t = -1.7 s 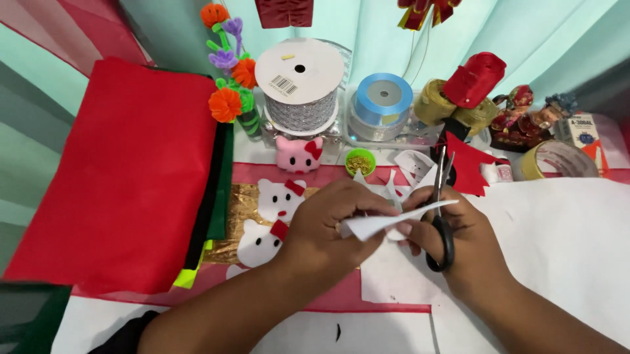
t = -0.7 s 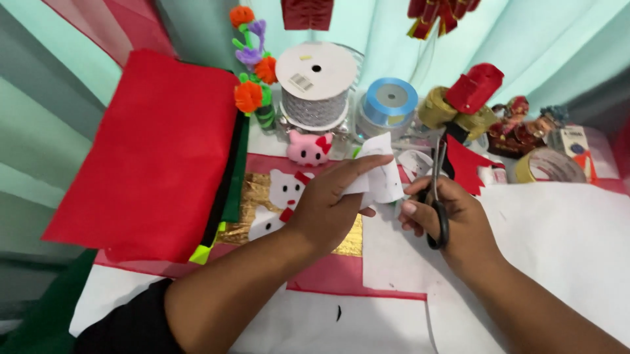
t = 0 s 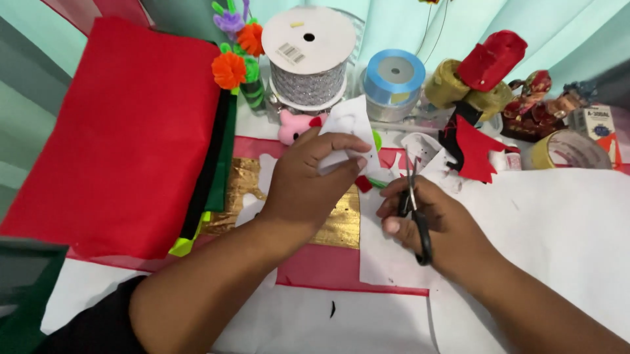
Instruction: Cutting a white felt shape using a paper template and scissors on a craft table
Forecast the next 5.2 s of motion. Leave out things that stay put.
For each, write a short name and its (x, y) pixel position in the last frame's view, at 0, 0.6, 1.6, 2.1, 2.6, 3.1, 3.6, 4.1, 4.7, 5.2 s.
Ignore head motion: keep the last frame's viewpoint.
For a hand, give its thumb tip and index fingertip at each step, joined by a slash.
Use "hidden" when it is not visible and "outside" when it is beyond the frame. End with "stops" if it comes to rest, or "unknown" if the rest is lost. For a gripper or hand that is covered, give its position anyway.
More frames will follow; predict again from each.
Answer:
black-handled scissors: (414, 210) (416, 222) (424, 213) (427, 209) (427, 211) (428, 209) (431, 212) (432, 211) (432, 210) (426, 213)
white felt piece with paper template: (348, 136) (381, 158) (391, 158) (399, 161) (403, 163) (404, 162) (404, 162) (406, 164) (403, 161) (393, 151)
left hand: (359, 160)/(367, 147) (383, 190)/(382, 139) (361, 196)/(402, 162) (376, 199)/(404, 151) (381, 204)/(412, 154) (382, 206)/(411, 155) (382, 206)/(412, 154) (380, 212)/(414, 158) (380, 208)/(412, 156) (369, 194)/(401, 144)
right hand: (384, 221)/(385, 193) (397, 234)/(386, 213) (402, 218)/(391, 210) (405, 214)/(395, 204) (400, 215)/(396, 213) (402, 213)/(399, 211) (409, 216)/(407, 211) (406, 213)/(404, 214) (404, 211)/(406, 215) (395, 219)/(398, 216)

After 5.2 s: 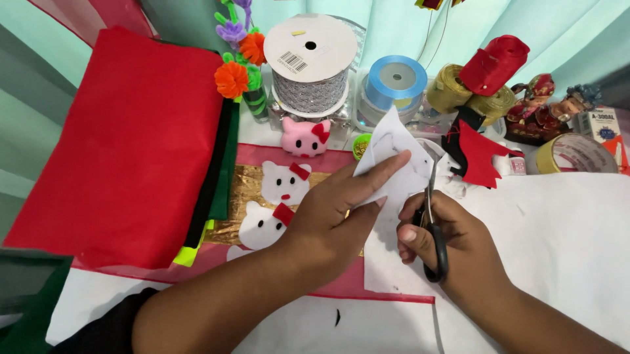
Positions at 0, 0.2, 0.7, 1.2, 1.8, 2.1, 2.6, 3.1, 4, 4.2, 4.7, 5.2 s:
black-handled scissors: (430, 220) (426, 222) (413, 232) (407, 231) (410, 232) (407, 234) (402, 225) (404, 228) (420, 222) (422, 224) (419, 222) (419, 218)
white felt piece with paper template: (396, 159) (391, 154) (383, 151) (381, 152) (377, 159) (377, 158) (372, 153) (375, 154) (378, 152) (381, 155) (384, 160) (385, 162)
left hand: (372, 202)/(404, 152) (368, 195)/(401, 150) (350, 186)/(396, 159) (359, 185)/(395, 157) (380, 192)/(401, 168) (392, 197)/(398, 168) (384, 189)/(394, 161) (387, 190)/(395, 163) (386, 191)/(390, 143) (387, 194)/(394, 146) (382, 195)/(398, 155) (382, 196)/(397, 154)
right hand: (399, 227)/(402, 223) (393, 231)/(401, 226) (384, 245)/(394, 238) (380, 249)/(388, 240) (383, 244)/(384, 232) (382, 246)/(383, 232) (377, 241)/(378, 225) (377, 243)/(378, 228) (399, 232)/(389, 216) (402, 235)/(391, 219) (402, 234)/(392, 222) (391, 230)/(394, 220)

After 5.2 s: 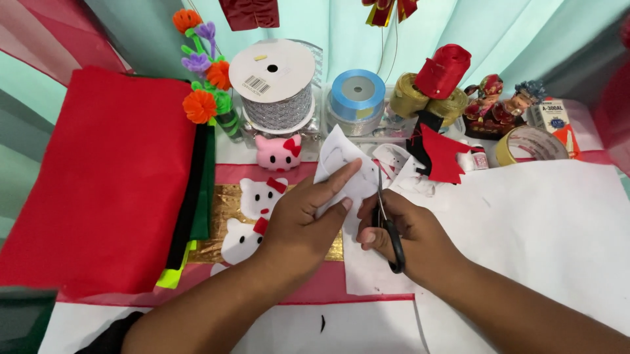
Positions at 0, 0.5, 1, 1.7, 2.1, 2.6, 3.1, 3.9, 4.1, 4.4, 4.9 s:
white felt piece with paper template: (345, 169) (343, 168) (342, 166) (337, 165) (338, 163) (329, 162) (330, 162) (331, 162) (336, 166) (341, 175) (343, 185)
left hand: (346, 201)/(356, 161) (344, 201)/(356, 160) (342, 201)/(354, 160) (334, 199)/(354, 159) (322, 184)/(341, 137) (314, 176)/(314, 114) (311, 169)/(304, 108) (313, 168)/(302, 106) (321, 175)/(310, 112) (340, 192)/(323, 117) (350, 202)/(336, 135)
right hand: (359, 233)/(363, 223) (360, 231)/(369, 224) (361, 234)/(368, 225) (360, 231)/(370, 222) (358, 232)/(371, 227) (356, 237)/(368, 230) (355, 239)/(368, 235) (355, 243)/(366, 232) (360, 240)/(364, 228) (365, 241)/(366, 225) (368, 245)/(381, 239)

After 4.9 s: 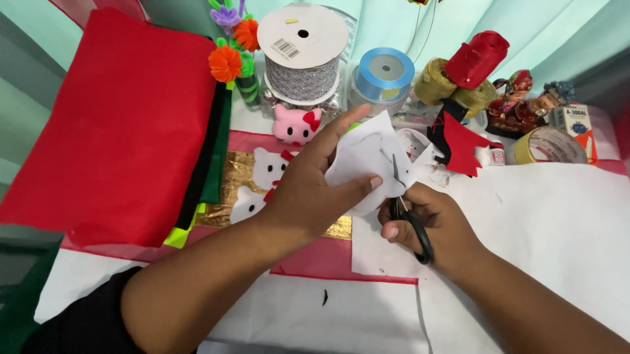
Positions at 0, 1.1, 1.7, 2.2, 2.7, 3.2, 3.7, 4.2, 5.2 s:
left hand: (376, 179)/(369, 109) (373, 178)/(385, 132) (363, 172)/(384, 125) (354, 170)/(381, 124) (361, 177)/(388, 126) (367, 183)/(389, 131) (361, 179)/(386, 126) (347, 177)/(385, 125) (356, 172)/(381, 127)
right hand: (384, 226)/(394, 222) (384, 214)/(394, 211) (378, 214)/(386, 208) (374, 216)/(383, 212) (385, 220)/(400, 217) (382, 216)/(408, 220) (378, 218)/(383, 207) (375, 223)/(379, 211) (385, 209)/(388, 215)

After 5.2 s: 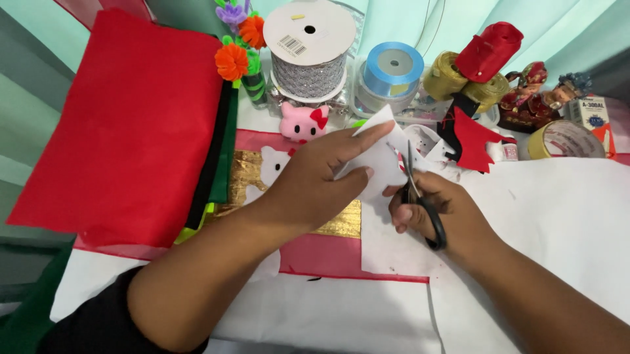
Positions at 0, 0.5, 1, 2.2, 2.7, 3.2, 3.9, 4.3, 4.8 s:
white felt piece with paper template: (377, 156) (378, 169) (384, 178) (396, 176) (396, 176) (395, 174) (395, 184) (379, 172) (374, 179)
left hand: (365, 169)/(390, 123) (376, 173)/(393, 127) (384, 187)/(399, 135) (374, 175)/(397, 137) (376, 178)/(397, 140) (376, 177)/(396, 139) (376, 184)/(402, 149) (374, 161)/(355, 106) (379, 175)/(386, 121)
right hand: (395, 207)/(397, 213) (390, 216)/(405, 211) (389, 220)/(401, 214) (394, 207)/(426, 214) (396, 207)/(424, 210) (391, 206)/(425, 210) (393, 202)/(415, 220) (390, 206)/(395, 210) (412, 214)/(391, 206)

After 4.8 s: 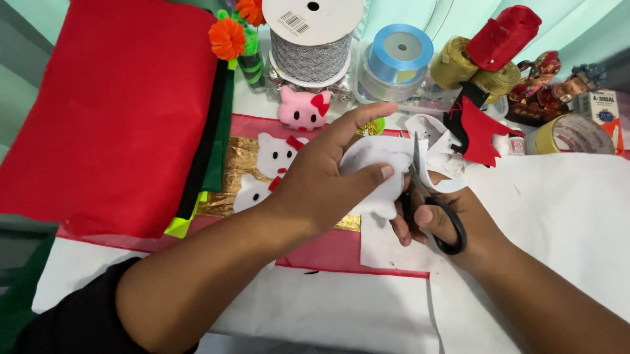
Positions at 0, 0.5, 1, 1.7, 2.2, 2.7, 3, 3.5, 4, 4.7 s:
black-handled scissors: (421, 195) (420, 196) (417, 186) (430, 184) (429, 188) (429, 188) (428, 187) (426, 184) (425, 192) (425, 192)
white felt piece with paper template: (380, 172) (385, 149) (374, 117) (394, 140) (390, 142) (392, 146) (390, 146) (390, 145) (385, 146) (389, 163)
left hand: (386, 168)/(395, 109) (370, 153)/(406, 143) (365, 136)/(373, 84) (369, 153)/(401, 117) (364, 152)/(398, 116) (366, 155)/(402, 121) (365, 155)/(403, 121) (364, 156)/(398, 120) (353, 152)/(394, 113) (360, 165)/(403, 122)
right hand: (420, 210)/(395, 200) (403, 214)/(393, 198) (395, 195)/(392, 188) (402, 196)/(436, 191) (403, 203)/(402, 191) (403, 202)/(400, 194) (400, 203)/(402, 194) (398, 203)/(402, 195) (399, 211)/(397, 196) (399, 211)/(422, 207)

